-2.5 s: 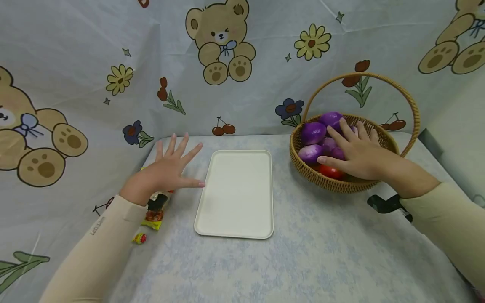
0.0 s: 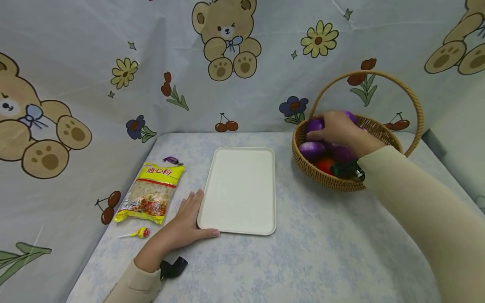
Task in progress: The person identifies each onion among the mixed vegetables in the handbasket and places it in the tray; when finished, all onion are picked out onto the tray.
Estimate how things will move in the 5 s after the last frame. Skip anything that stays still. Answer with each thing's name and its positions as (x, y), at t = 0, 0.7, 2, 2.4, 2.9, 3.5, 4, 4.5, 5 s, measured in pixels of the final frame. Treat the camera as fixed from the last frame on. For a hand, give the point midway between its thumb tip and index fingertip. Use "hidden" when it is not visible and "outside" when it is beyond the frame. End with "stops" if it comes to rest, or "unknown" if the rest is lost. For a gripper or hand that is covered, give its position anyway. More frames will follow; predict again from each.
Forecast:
dark purple onion: (315, 128) (278, 149) (255, 203) stops
right hand: (314, 127) (279, 147) (263, 200) (264, 197) (272, 179) (311, 122) (312, 131) (310, 143) (313, 149)

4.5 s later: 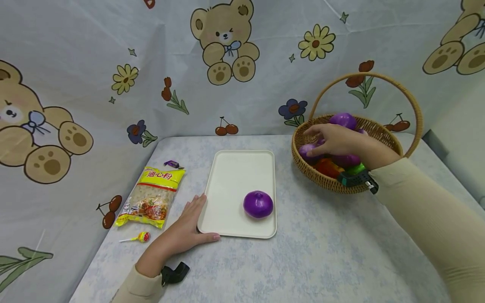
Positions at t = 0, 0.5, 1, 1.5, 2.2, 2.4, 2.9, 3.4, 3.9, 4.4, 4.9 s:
purple and white onion: (311, 152) (311, 152) (309, 142) (287, 147) (262, 178) (263, 179) stops
right hand: (309, 145) (312, 151) (312, 141) (292, 145) (263, 177) (263, 177) (264, 176) (265, 172) (285, 153) (335, 139) (344, 142)

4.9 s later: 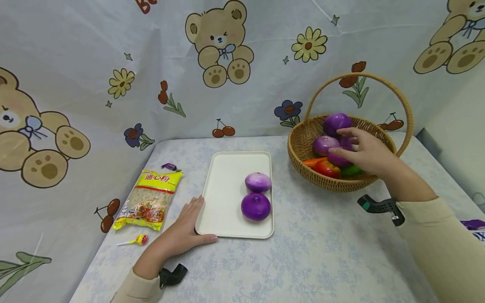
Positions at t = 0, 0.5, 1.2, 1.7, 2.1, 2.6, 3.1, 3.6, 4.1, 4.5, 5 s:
magenta onion: (340, 157) (339, 155) (337, 155) (323, 143) (284, 141) (252, 154) (257, 162) stops
right hand: (338, 142) (334, 151) (336, 154) (322, 141) (286, 139) (253, 152) (256, 160) (257, 160) (256, 157) (275, 135) (318, 109)

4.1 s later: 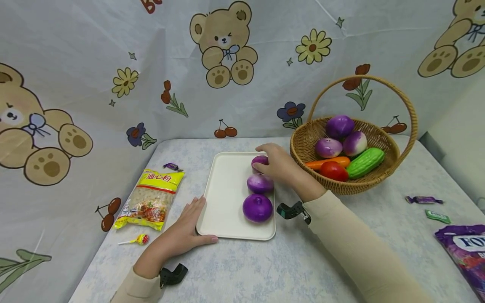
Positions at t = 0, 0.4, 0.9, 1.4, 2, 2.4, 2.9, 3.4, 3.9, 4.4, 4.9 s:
dark purple onion: (339, 127) (339, 127) (339, 127) (339, 127) (335, 126) (335, 125) (327, 123) (294, 135) (241, 190) (224, 216) (221, 213)
right hand: (259, 158) (279, 136) (321, 111) (332, 108) (335, 120) (338, 119) (330, 115) (295, 131) (238, 189) (220, 212) (219, 210)

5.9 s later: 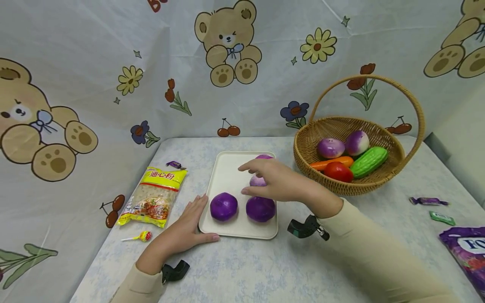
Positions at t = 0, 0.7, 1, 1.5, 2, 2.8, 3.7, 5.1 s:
purple and white onion: (357, 142) (357, 142) (357, 142) (357, 142) (355, 145) (354, 140) (321, 128) (234, 179)
right hand: (244, 182) (324, 120) (336, 119) (343, 124) (354, 136) (357, 137) (321, 124) (231, 180)

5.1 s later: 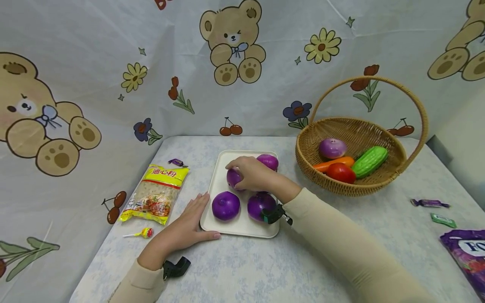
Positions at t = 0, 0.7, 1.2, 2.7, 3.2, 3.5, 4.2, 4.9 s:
light purple onion: (333, 149) (333, 149) (333, 149) (333, 149) (331, 148) (330, 148) (332, 147) (331, 139)
right hand: (233, 179) (241, 171) (256, 162) (331, 124) (331, 140) (332, 147) (333, 145) (330, 139)

